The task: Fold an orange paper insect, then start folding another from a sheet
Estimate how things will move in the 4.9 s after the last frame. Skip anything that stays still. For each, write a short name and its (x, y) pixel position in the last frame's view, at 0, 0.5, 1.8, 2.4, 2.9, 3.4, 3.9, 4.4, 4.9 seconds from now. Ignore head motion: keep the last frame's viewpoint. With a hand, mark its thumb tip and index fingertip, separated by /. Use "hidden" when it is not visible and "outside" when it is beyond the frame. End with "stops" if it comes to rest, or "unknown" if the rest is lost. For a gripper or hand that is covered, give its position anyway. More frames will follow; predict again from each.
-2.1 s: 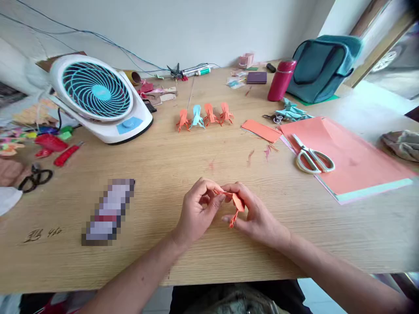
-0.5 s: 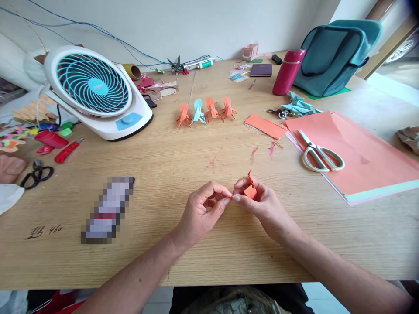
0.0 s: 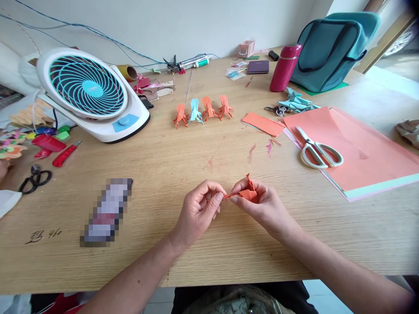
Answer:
left hand: (223, 193)/(223, 198) (226, 196)/(224, 199) (222, 200)/(223, 203) (229, 202)/(224, 204) (223, 201)/(225, 202) (222, 195)/(225, 199) (225, 200)/(224, 207) (225, 201)/(221, 207) (226, 202)/(225, 204)

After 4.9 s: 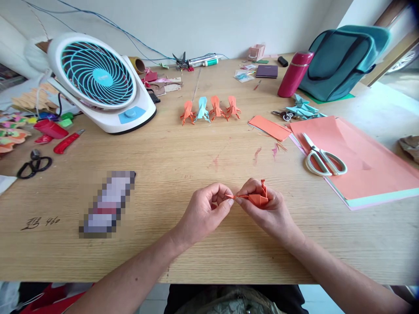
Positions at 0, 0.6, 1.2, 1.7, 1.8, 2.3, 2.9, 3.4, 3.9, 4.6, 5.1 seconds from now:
orange origami insect: (258, 199) (260, 201) (260, 204) (259, 203) (260, 204) (256, 197) (255, 197) (249, 193) (238, 192) (235, 190) (239, 189)
left hand: (233, 201)/(231, 203) (235, 200)/(234, 202) (234, 200)/(234, 204) (234, 199)/(232, 203) (234, 199)/(231, 203) (234, 196)/(231, 200) (233, 194)/(227, 204) (230, 190)/(224, 197) (235, 192)/(230, 191) (231, 190)/(230, 189) (233, 192)/(233, 194)
right hand: (237, 200)/(242, 205) (239, 200)/(241, 205) (239, 201)/(241, 207) (238, 199)/(241, 202) (239, 201)/(242, 203) (236, 199)/(242, 201) (234, 200)/(239, 199) (233, 201)/(238, 192) (235, 195)/(238, 199) (237, 194)/(234, 194) (238, 196)/(239, 196)

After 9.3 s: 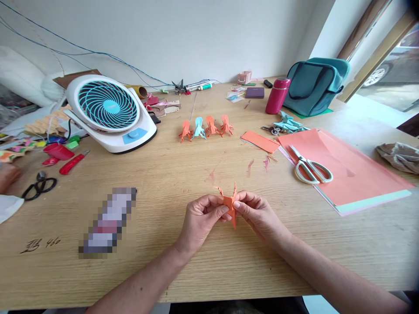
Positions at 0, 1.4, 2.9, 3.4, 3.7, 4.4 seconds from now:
orange origami insect: (230, 204) (228, 200) (222, 200) (223, 193) (224, 193) (219, 193)
left hand: (232, 206)/(229, 207) (229, 202)/(228, 203) (222, 199)/(224, 205) (226, 199)/(223, 209) (229, 202)/(223, 213) (222, 199)/(216, 210)
right hand: (234, 203)/(234, 206) (232, 200)/(231, 196) (226, 212)/(224, 225) (224, 210)/(230, 217) (221, 216)/(232, 222) (222, 222)/(235, 230)

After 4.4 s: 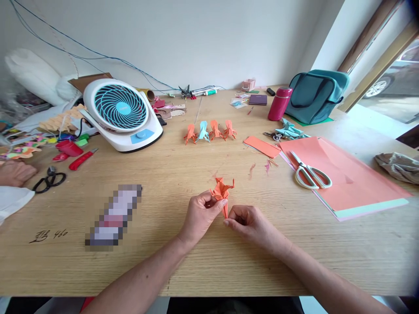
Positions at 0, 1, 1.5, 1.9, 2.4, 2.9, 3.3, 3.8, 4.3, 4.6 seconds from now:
orange origami insect: (222, 193) (235, 219) (228, 202) (221, 189) (217, 151) stops
white-handled scissors: (306, 171) (306, 171) (306, 171) (286, 181) (249, 198) (245, 205) stops
left hand: (225, 199)/(218, 209) (240, 223)/(226, 229) (231, 208)/(222, 216) (228, 194)/(223, 203) (226, 156)/(222, 165) (225, 158)/(221, 168) stops
right hand: (224, 221)/(236, 229) (236, 206)/(240, 212) (297, 168)/(306, 169) unknown

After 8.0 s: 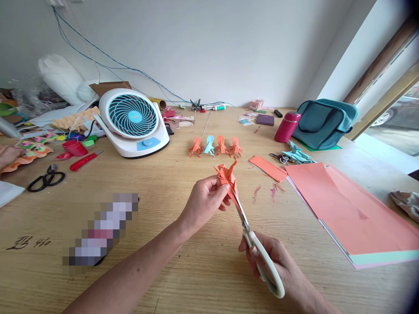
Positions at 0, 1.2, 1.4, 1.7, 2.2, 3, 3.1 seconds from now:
orange origami insect: (227, 178) (230, 179) (231, 180) (231, 180) (232, 181) (219, 175) (221, 175)
white-handled scissors: (252, 242) (252, 242) (253, 242) (253, 241) (252, 240) (263, 238) (270, 219)
left hand: (231, 185)/(230, 195) (233, 184)/(230, 190) (233, 185)/(232, 190) (232, 185)/(232, 191) (233, 186)/(233, 193) (223, 173)/(219, 177) (224, 175)/(220, 179)
right hand: (246, 246)/(241, 258) (247, 247)/(242, 257) (247, 247)/(243, 257) (246, 245)/(243, 257) (245, 245)/(242, 255) (253, 239)/(259, 247) (268, 228)/(275, 234)

